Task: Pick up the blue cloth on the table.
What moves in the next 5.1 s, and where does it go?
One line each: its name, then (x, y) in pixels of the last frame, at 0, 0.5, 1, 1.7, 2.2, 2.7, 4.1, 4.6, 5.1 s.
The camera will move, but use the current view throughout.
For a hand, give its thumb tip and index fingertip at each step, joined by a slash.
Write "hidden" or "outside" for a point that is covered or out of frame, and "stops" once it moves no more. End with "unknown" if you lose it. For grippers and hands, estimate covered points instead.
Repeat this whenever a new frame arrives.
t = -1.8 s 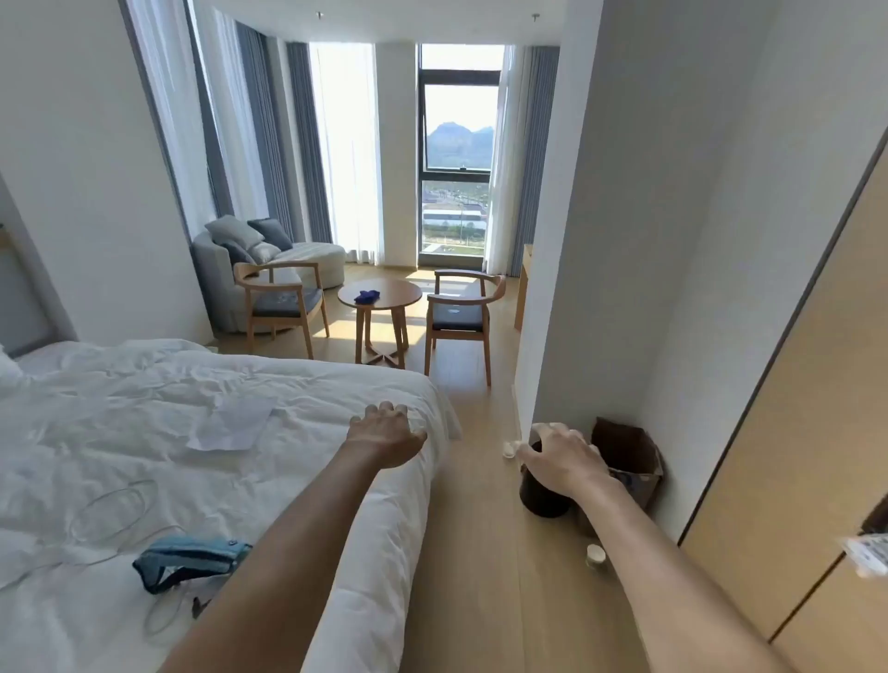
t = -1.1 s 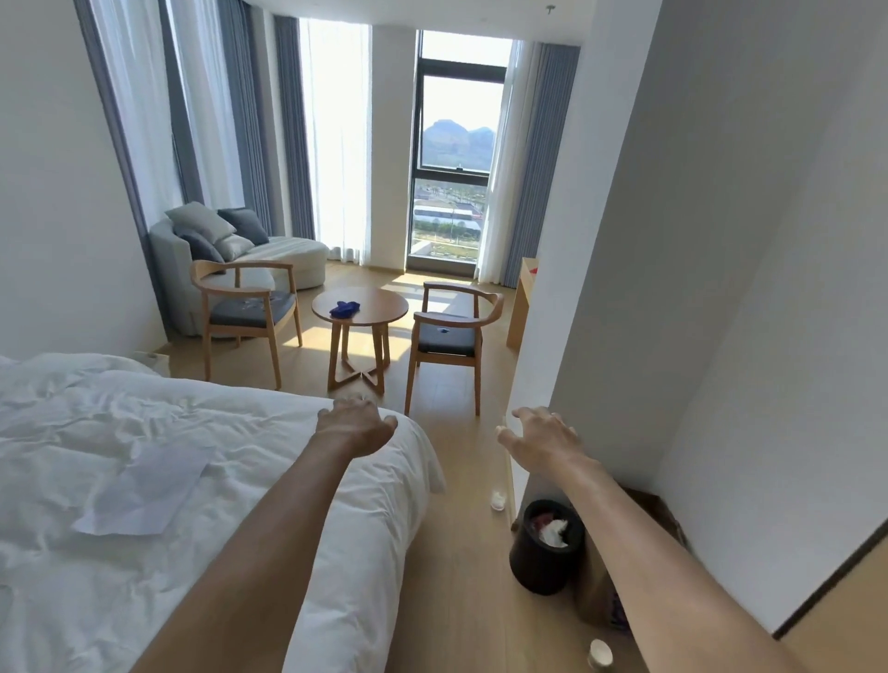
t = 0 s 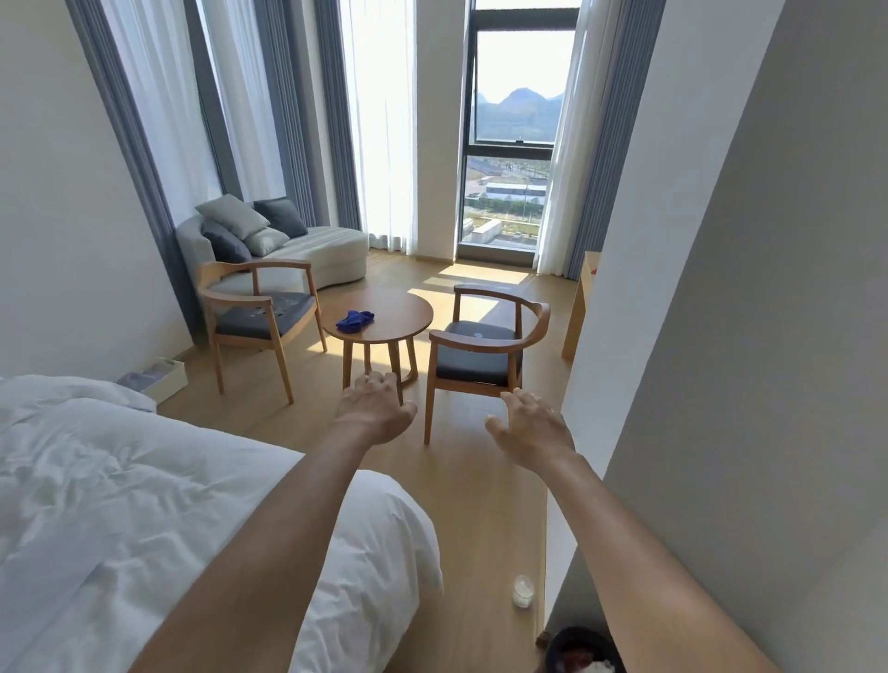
blue cloth: (355, 321) (355, 321) (355, 321) (355, 321) (355, 321) (355, 321) (352, 320) (353, 318) (343, 254)
left hand: (413, 401)/(395, 378) (413, 322)/(399, 313) (408, 291)/(399, 290) (409, 278)/(395, 273) (362, 279)/(349, 278) (323, 268)/(311, 265) (329, 305)/(323, 306) (334, 305)/(329, 306) (337, 249)/(341, 256)
right hand: (487, 413)/(500, 389) (465, 327)/(474, 316) (454, 294)/(462, 287) (440, 274)/(444, 272) (389, 276)/(391, 275) (349, 271)/(352, 271) (350, 317)/(355, 317) (355, 312)/(369, 311) (344, 253)/(346, 251)

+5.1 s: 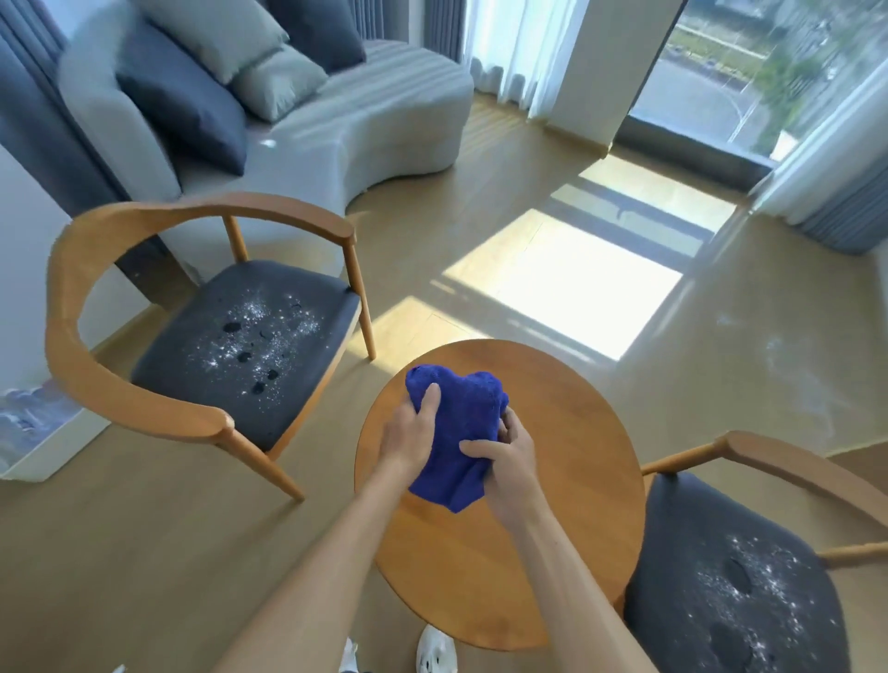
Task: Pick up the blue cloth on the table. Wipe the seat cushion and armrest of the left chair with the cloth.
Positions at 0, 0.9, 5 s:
blue cloth: (455, 433) (429, 312) (253, 343)
left hand: (433, 383)/(445, 402) (413, 235)/(389, 203) (146, 377)/(112, 368)
right hand: (461, 451)/(467, 408) (483, 285)/(494, 233) (249, 327)/(251, 334)

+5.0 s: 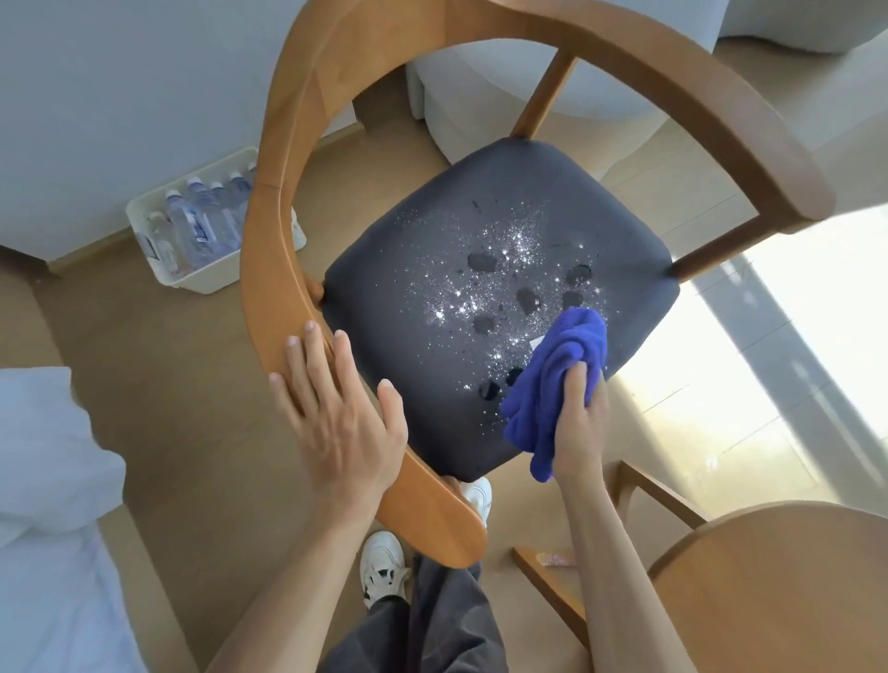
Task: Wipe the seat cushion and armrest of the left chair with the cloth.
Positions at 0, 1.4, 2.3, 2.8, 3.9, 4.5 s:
blue cloth: (555, 386) (465, 399) (581, 289) (596, 278) (432, 387) (508, 269)
left hand: (375, 381)/(330, 337) (377, 383)/(335, 336) (396, 367)/(354, 342) stops
right hand: (567, 360)/(551, 357) (449, 415)/(446, 386) (561, 296)/(573, 268) (578, 274)/(602, 253) (408, 409)/(397, 391) (497, 290)/(497, 264)

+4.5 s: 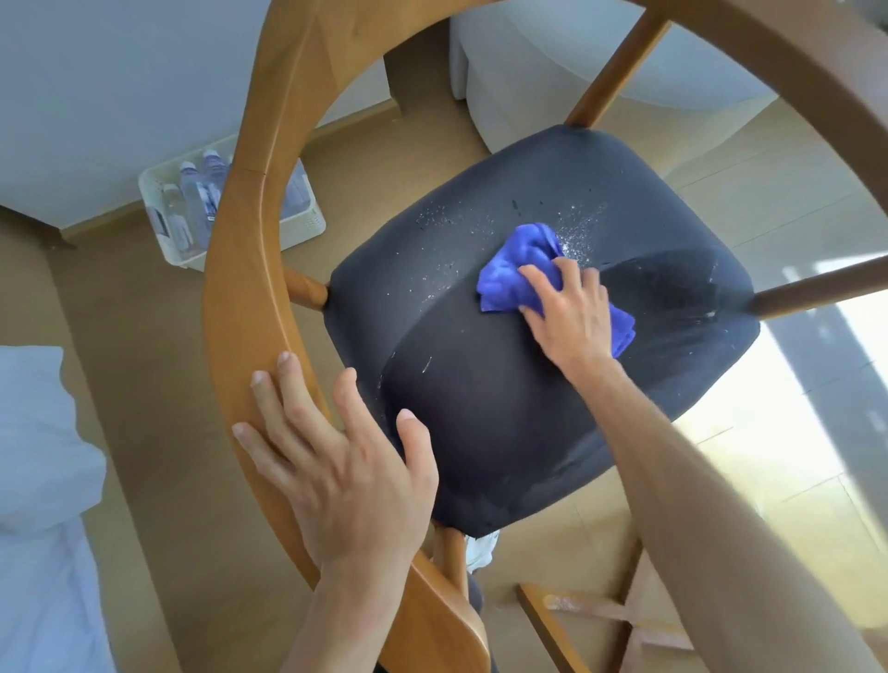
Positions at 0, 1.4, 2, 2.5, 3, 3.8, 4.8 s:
blue cloth: (548, 287) hidden (486, 418) (639, 349) (711, 325) (493, 466) (663, 376)
left hand: (396, 414)/(337, 381) (393, 407)/(343, 371) (394, 417)/(341, 372) (403, 436)/(350, 374) (410, 430)/(353, 379) (407, 437)/(360, 384) (404, 433)/(349, 384)

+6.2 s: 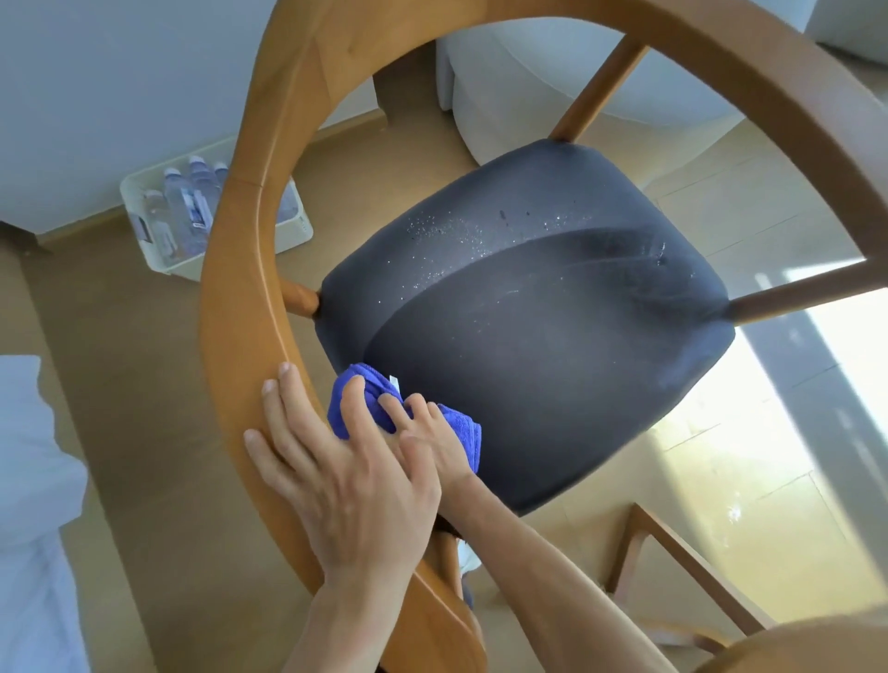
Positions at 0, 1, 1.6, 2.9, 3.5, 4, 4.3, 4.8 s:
blue cloth: (402, 419) (651, 265) (630, 233) (428, 238) (539, 196) (690, 281) (717, 321) (628, 384)
left hand: (389, 423)/(344, 385) (351, 309)/(292, 252) (349, 311)/(299, 256) (348, 311)/(289, 260) (352, 297)/(285, 247) (395, 298)/(342, 259) (505, 341)/(488, 299) (531, 362)/(503, 335)
right hand: (376, 453)/(364, 424) (636, 264)/(658, 239) (616, 230)/(639, 212) (429, 257)/(420, 236) (527, 194)/(539, 169) (681, 280)/(703, 258) (714, 329)/(733, 302) (606, 405)/(624, 372)

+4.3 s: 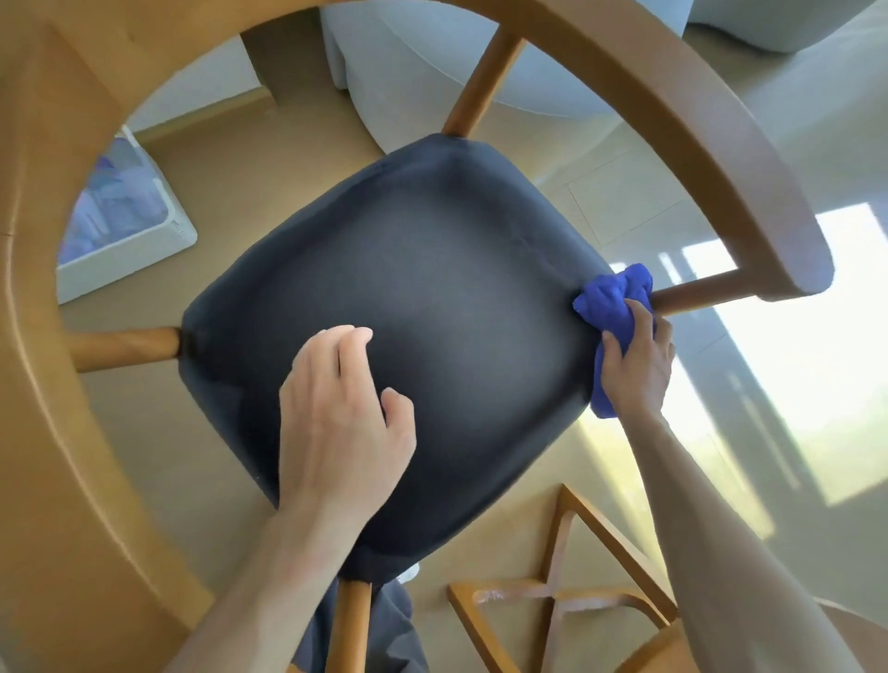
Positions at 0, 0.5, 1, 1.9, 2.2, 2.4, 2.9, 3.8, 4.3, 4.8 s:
blue cloth: (616, 326) (534, 401) (402, 482) (381, 278) (385, 274) (363, 338) (357, 514) (434, 424) (511, 334) (446, 279)
left hand: (382, 393)/(363, 341) (415, 413)/(388, 376) (272, 495)/(261, 479) (210, 508)/(220, 504) (203, 507)/(218, 498) (205, 506)/(215, 499) (190, 504)/(208, 488) (236, 520)/(241, 499) (229, 520)/(234, 495) (235, 505)/(253, 499)
right hand: (613, 335)/(629, 305) (514, 425)/(530, 389) (371, 515)/(379, 471) (371, 287)/(375, 250) (373, 289)/(377, 253) (350, 368)/(346, 329) (330, 559)/(305, 527) (439, 447)/(418, 411) (513, 347)/(520, 313) (430, 285)/(446, 253)

